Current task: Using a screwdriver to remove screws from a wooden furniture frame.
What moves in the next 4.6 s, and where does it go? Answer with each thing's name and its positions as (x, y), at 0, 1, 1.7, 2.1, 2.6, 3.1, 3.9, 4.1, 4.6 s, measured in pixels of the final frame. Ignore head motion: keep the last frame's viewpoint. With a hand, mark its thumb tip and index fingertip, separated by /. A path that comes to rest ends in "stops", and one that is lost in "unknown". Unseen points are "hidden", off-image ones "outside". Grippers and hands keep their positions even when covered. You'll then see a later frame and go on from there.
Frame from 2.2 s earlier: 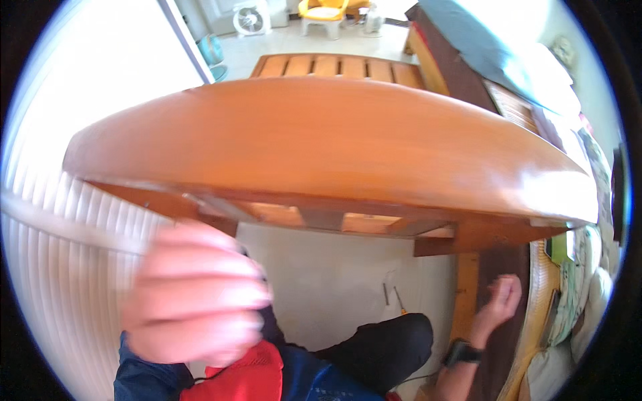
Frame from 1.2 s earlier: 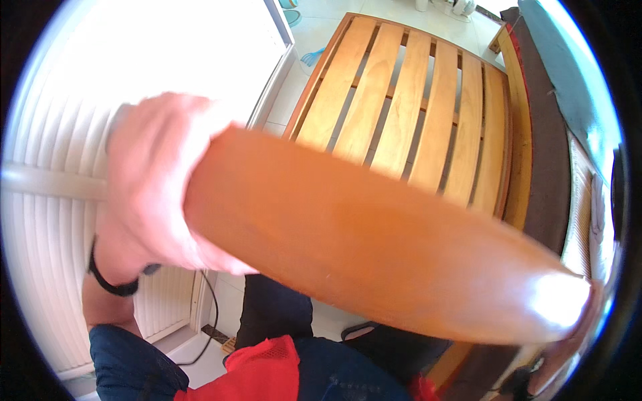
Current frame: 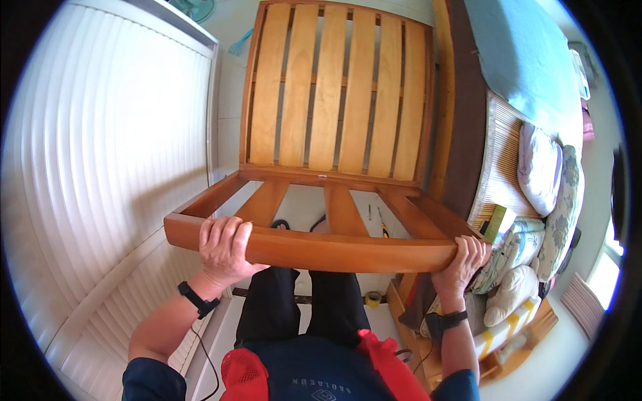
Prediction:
wooden slatted bed frame: (326, 175) (359, 164) (355, 170) (355, 171) (355, 172) (368, 167) (374, 215) (388, 203) (364, 202)
left hand: (273, 256)/(247, 223) (329, 165)/(342, 155) (321, 158)/(325, 158) (323, 159)/(325, 160) (322, 159)/(327, 157) (315, 167)/(316, 155) (305, 260)/(329, 227) (302, 247)/(328, 220) (254, 258)/(255, 229)
right hand: (447, 259)/(459, 238) (366, 257)/(361, 239) (372, 251)/(363, 232) (372, 252)/(363, 233) (366, 258)/(360, 241) (365, 257)/(362, 237) (326, 349)/(321, 340) (324, 347)/(320, 343) (335, 369)/(331, 369)

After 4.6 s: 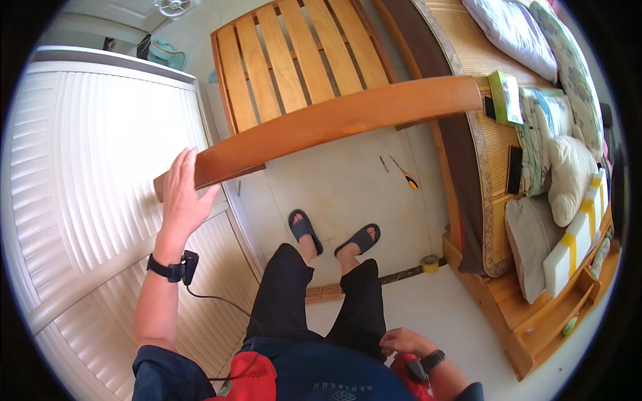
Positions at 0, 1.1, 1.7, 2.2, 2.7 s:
wooden slatted bed frame: (306, 110) (330, 121) (298, 106) (317, 109) (317, 107)
yellow and blue screwdriver: (408, 178) (408, 178) (401, 175) (414, 168) (414, 160)
left hand: (213, 188)/(195, 147) (193, 151)/(194, 146) (143, 161)/(141, 139) (198, 143)/(178, 107) (204, 136)/(179, 102)
right hand: (384, 345)/(382, 347) (409, 190)/(412, 186) (402, 184)/(407, 182) (413, 170)/(408, 174) (414, 162)/(408, 164)

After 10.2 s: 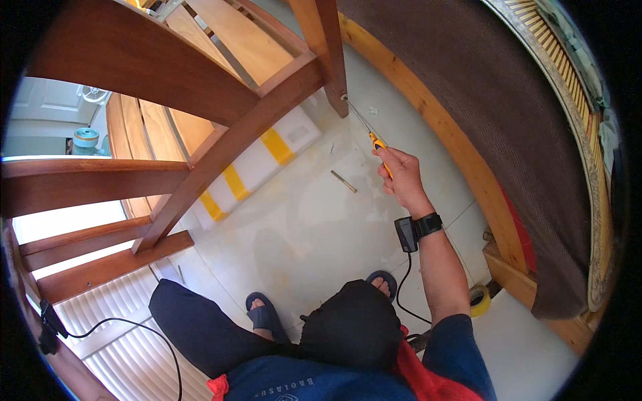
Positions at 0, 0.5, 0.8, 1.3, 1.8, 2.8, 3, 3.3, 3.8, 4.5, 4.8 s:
wooden slatted bed frame: hidden (175, 138) (185, 136) (188, 104) stops
right hand: (381, 151)/(373, 155) (389, 136)/(375, 150) (383, 139)/(377, 156) (386, 136)/(381, 153) (380, 139)/(378, 158) (379, 149)/(381, 147) (398, 143)/(379, 148) (386, 149)/(378, 151) (389, 154)/(381, 160) (402, 157)/(387, 166) (401, 157)/(385, 165)

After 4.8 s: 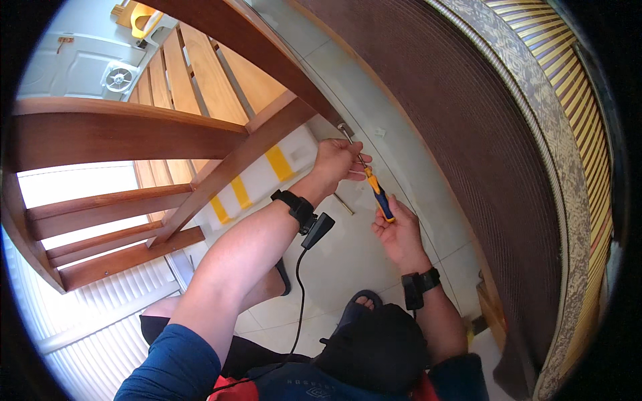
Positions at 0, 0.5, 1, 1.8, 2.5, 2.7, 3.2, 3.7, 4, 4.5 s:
yellow and blue screwdriver: (374, 182) (376, 184) (373, 184) (372, 183) (374, 187) (374, 186) (379, 182) (383, 179) (390, 185) (391, 183)
right hand: (398, 194)/(382, 199) (401, 191)/(388, 195) (391, 198)/(382, 200) (388, 197)/(382, 199) (393, 195)/(383, 196) (389, 200)/(381, 198) (403, 194)/(390, 195) (401, 188)/(394, 192) (415, 187)/(399, 195) (409, 189)/(400, 193)

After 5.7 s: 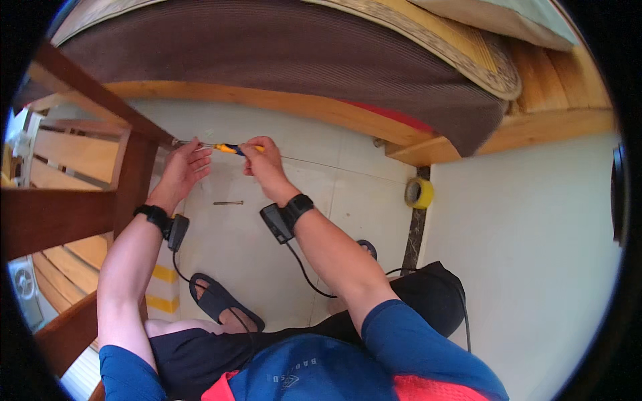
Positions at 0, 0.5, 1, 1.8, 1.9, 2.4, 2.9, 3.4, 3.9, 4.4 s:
left hand: (196, 141)/(202, 145) (192, 138)/(196, 147) (198, 138)/(204, 145) (173, 140)/(183, 144) (174, 136)/(183, 140) (170, 136)/(178, 137) (170, 139)/(178, 136) (170, 145)/(178, 137) (175, 142)/(183, 136) (173, 137)/(178, 137)
right hand: (245, 136)/(245, 147) (245, 138)/(243, 150) (251, 141)/(254, 149) (243, 143)/(245, 152) (240, 149)/(243, 158) (247, 138)/(246, 146) (236, 143)/(241, 152) (244, 142)/(242, 153) (247, 139)/(250, 144) (241, 150)/(241, 158)

